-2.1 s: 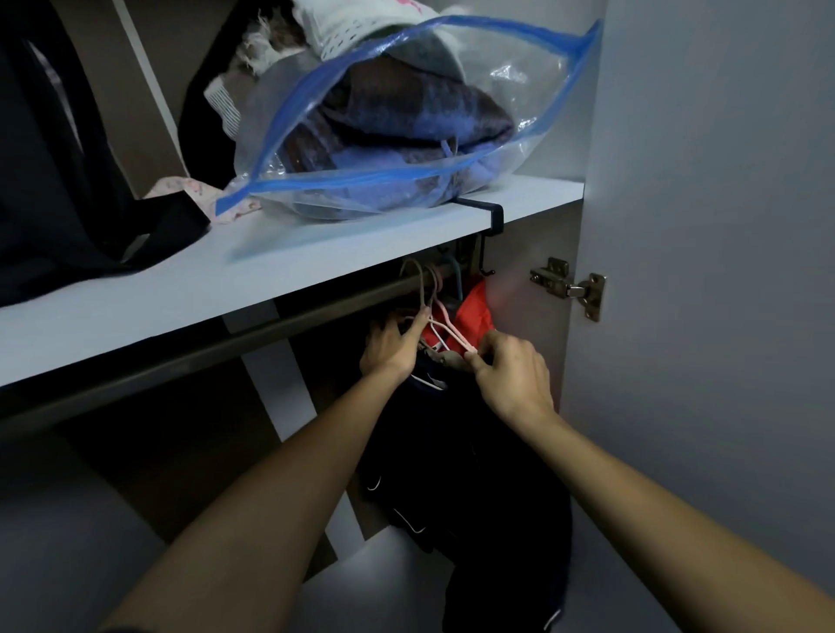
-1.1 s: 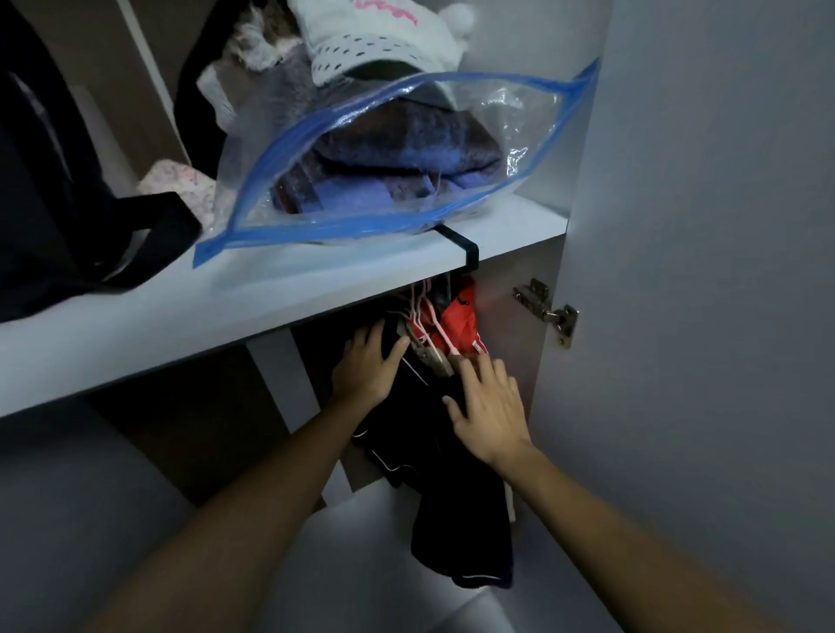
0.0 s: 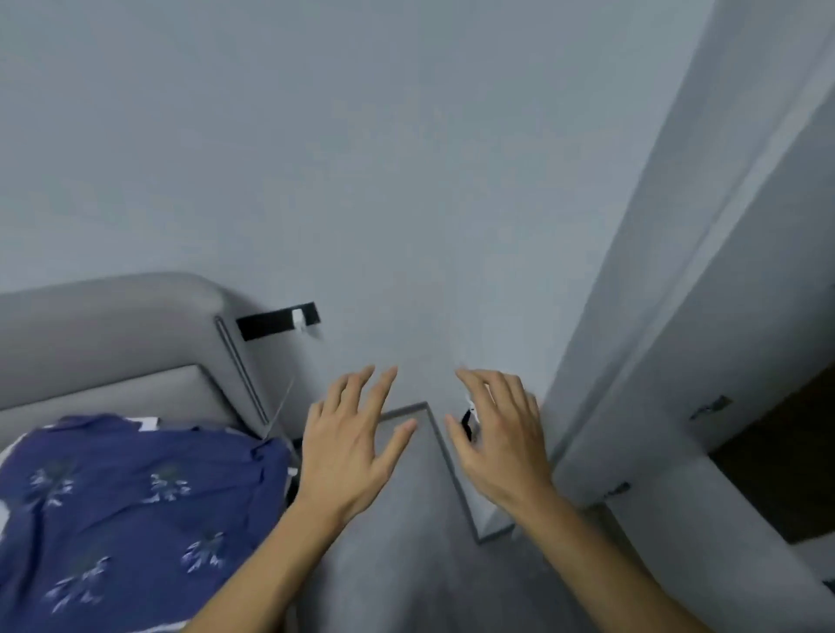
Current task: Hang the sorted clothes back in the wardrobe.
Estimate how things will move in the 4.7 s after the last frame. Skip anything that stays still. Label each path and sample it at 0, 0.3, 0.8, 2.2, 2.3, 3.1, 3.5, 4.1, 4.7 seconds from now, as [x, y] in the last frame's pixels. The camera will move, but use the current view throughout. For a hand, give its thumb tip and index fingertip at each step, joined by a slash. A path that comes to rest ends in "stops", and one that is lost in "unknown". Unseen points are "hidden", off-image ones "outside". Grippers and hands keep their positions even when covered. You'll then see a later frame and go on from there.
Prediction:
blue floral top on blue hanger: [130, 522] [130, 522] [130, 522] [130, 522] [130, 522] [125, 524] [111, 523] [23, 481] [139, 413]
left hand: [409, 418]/[391, 370] [209, 409]/[190, 378] [37, 506]/outside outside outside outside outside outside [23, 339]/[14, 367]
right hand: [451, 415]/[460, 374] [286, 394]/[293, 358] [121, 430]/[111, 400] outside outside [19, 506]/[24, 493] [5, 484]/[13, 476] outside [196, 320]/[189, 314]

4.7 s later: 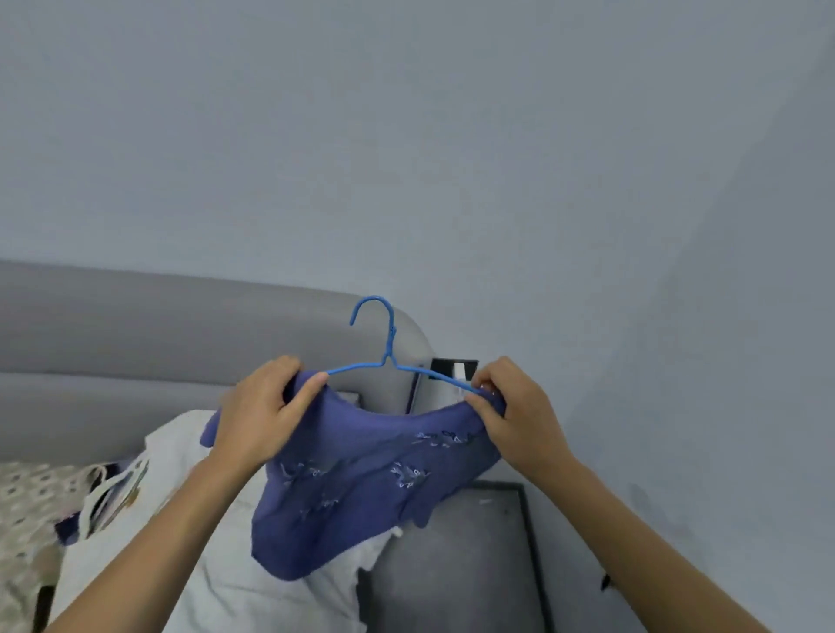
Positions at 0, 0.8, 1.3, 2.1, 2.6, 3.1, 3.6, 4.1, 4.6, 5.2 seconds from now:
blue floral top on blue hanger: [365, 470] outside outside hidden outside hidden hidden hidden hidden hidden
left hand: [320, 374]/[295, 396] outside unknown
right hand: [475, 399]/[480, 395] outside unknown

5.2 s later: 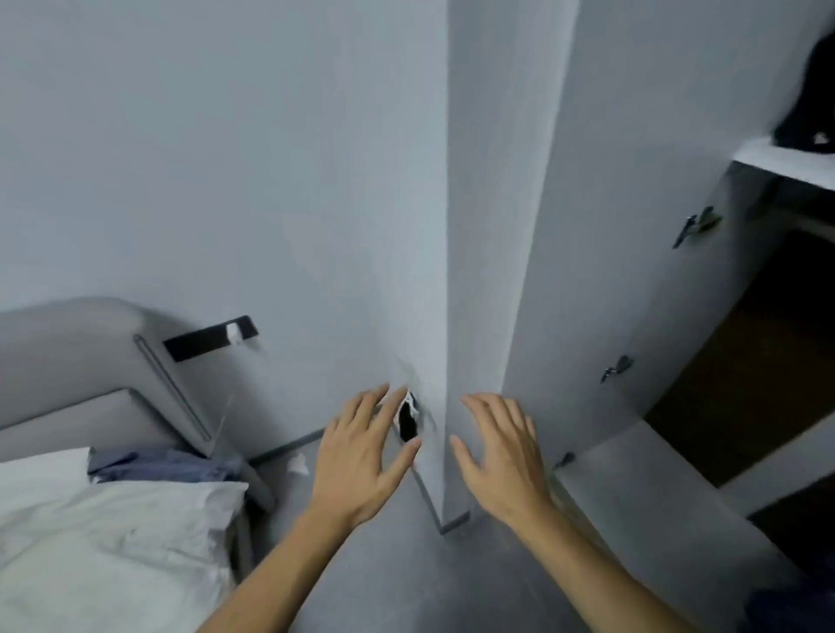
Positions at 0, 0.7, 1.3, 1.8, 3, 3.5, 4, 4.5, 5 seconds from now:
white T-shirt on white hanger: [111, 555] [111, 555] [111, 555] [111, 555] [45, 586] [14, 559] [113, 443] [279, 433] [438, 447]
left hand: [416, 436]/[403, 389] outside outside outside outside outside outside [115, 336]/[123, 354] [347, 322]/[337, 339]
right hand: [457, 435]/[462, 399] [39, 505]/[43, 464] outside outside outside outside [77, 335]/[98, 340] [267, 339]/[279, 346] [506, 398]/[510, 402]

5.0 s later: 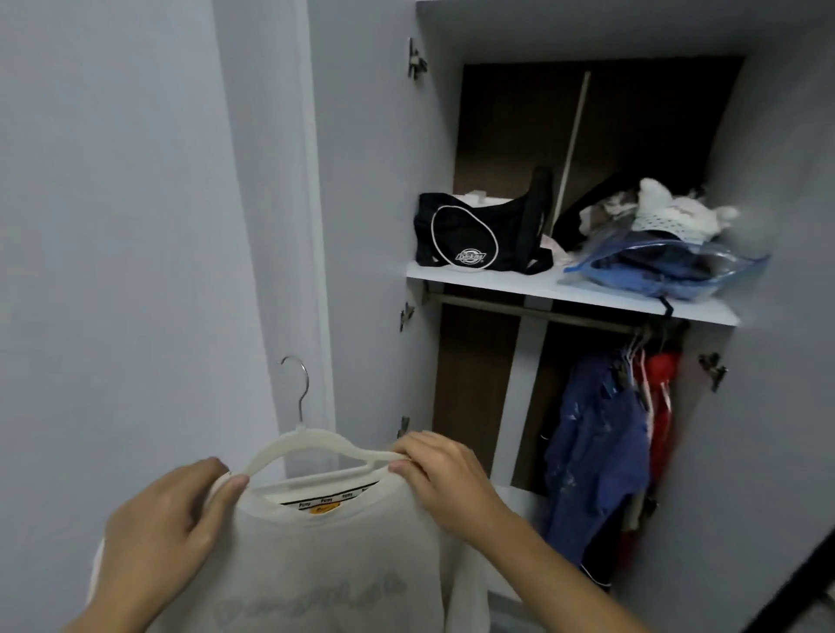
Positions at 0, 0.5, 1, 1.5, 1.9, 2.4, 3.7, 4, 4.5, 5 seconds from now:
white T-shirt on white hanger: [320, 581] [484, 553] [575, 507] [576, 458] [577, 444] [586, 442] [592, 433] [590, 416] [612, 401] [612, 401]
left hand: [237, 476]/[223, 503] [460, 437]/[437, 455] [549, 409]/[547, 419] [575, 377]/[561, 381] [584, 365]/[571, 369] [597, 353]/[591, 352] [620, 355]/[611, 354] [603, 357]/[594, 345] [523, 398]/[501, 379] [271, 614]/[218, 586]
right hand: [392, 455]/[391, 460] [581, 469]/[577, 472] [655, 447]/[655, 449] [638, 409]/[640, 412] [626, 396]/[624, 386] [624, 380]/[622, 375] [632, 391]/[631, 377] [615, 384]/[625, 375] [542, 416]/[544, 401] [310, 561]/[302, 528]

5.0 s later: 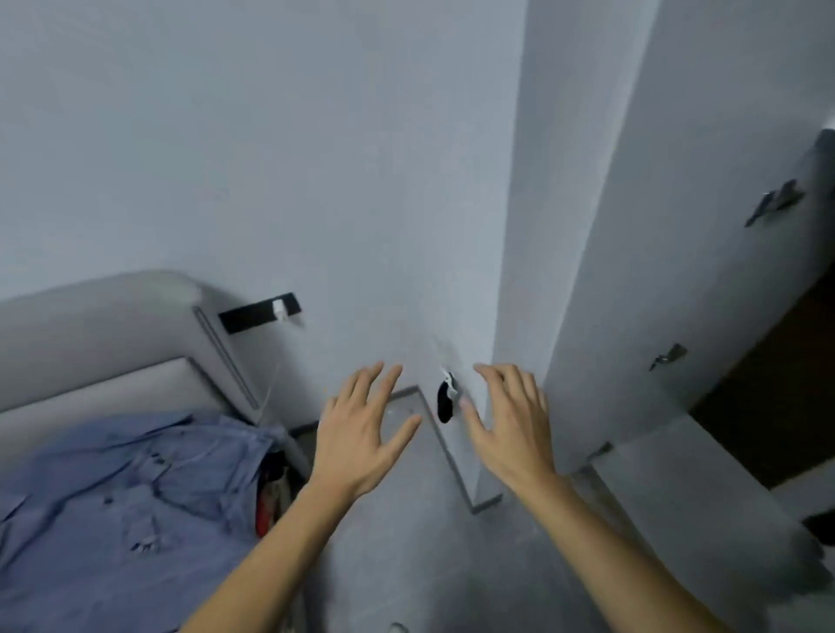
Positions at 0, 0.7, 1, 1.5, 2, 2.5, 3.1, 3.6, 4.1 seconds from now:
denim jacket on pink hanger: [130, 522] [130, 522] [130, 522] [130, 522] [130, 522] [129, 517] [81, 504] [26, 496] [186, 443]
left hand: [416, 412]/[397, 366] outside outside outside outside outside outside outside outside
right hand: [466, 401]/[476, 371] [49, 516]/[49, 483] outside outside outside outside outside outside [115, 351]/[111, 339]

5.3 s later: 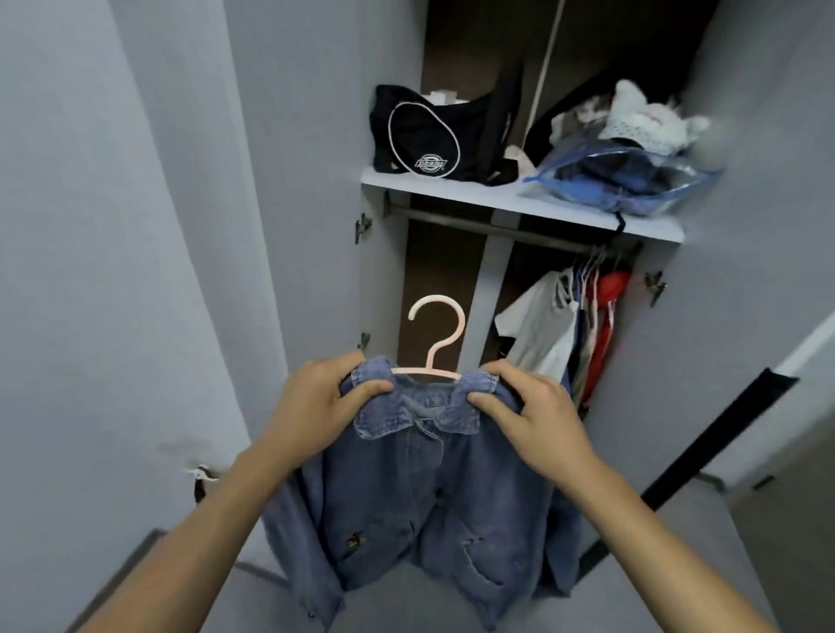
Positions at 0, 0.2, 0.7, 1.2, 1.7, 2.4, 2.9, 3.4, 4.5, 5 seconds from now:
denim jacket on pink hanger: [424, 496] [449, 486] [491, 445] [499, 389] [509, 368] [500, 347] [510, 339] [522, 334] [528, 330] [534, 318]
left hand: [388, 378]/[367, 392] [425, 365]/[404, 376] [490, 323]/[470, 328] [504, 285]/[489, 292] [518, 285]/[505, 283] [522, 268]/[503, 267] [537, 266]/[525, 267] [551, 263]/[546, 259] [560, 268]/[551, 267] [524, 289]/[510, 274]
right hand: [473, 391]/[475, 383] [506, 389]/[508, 382] [547, 354]/[550, 351] [548, 317]/[559, 311] [538, 301]/[546, 299] [530, 286]/[537, 277] [542, 277]/[548, 269] [550, 273]/[556, 266] [555, 294]/[568, 284] [541, 312]/[559, 303]

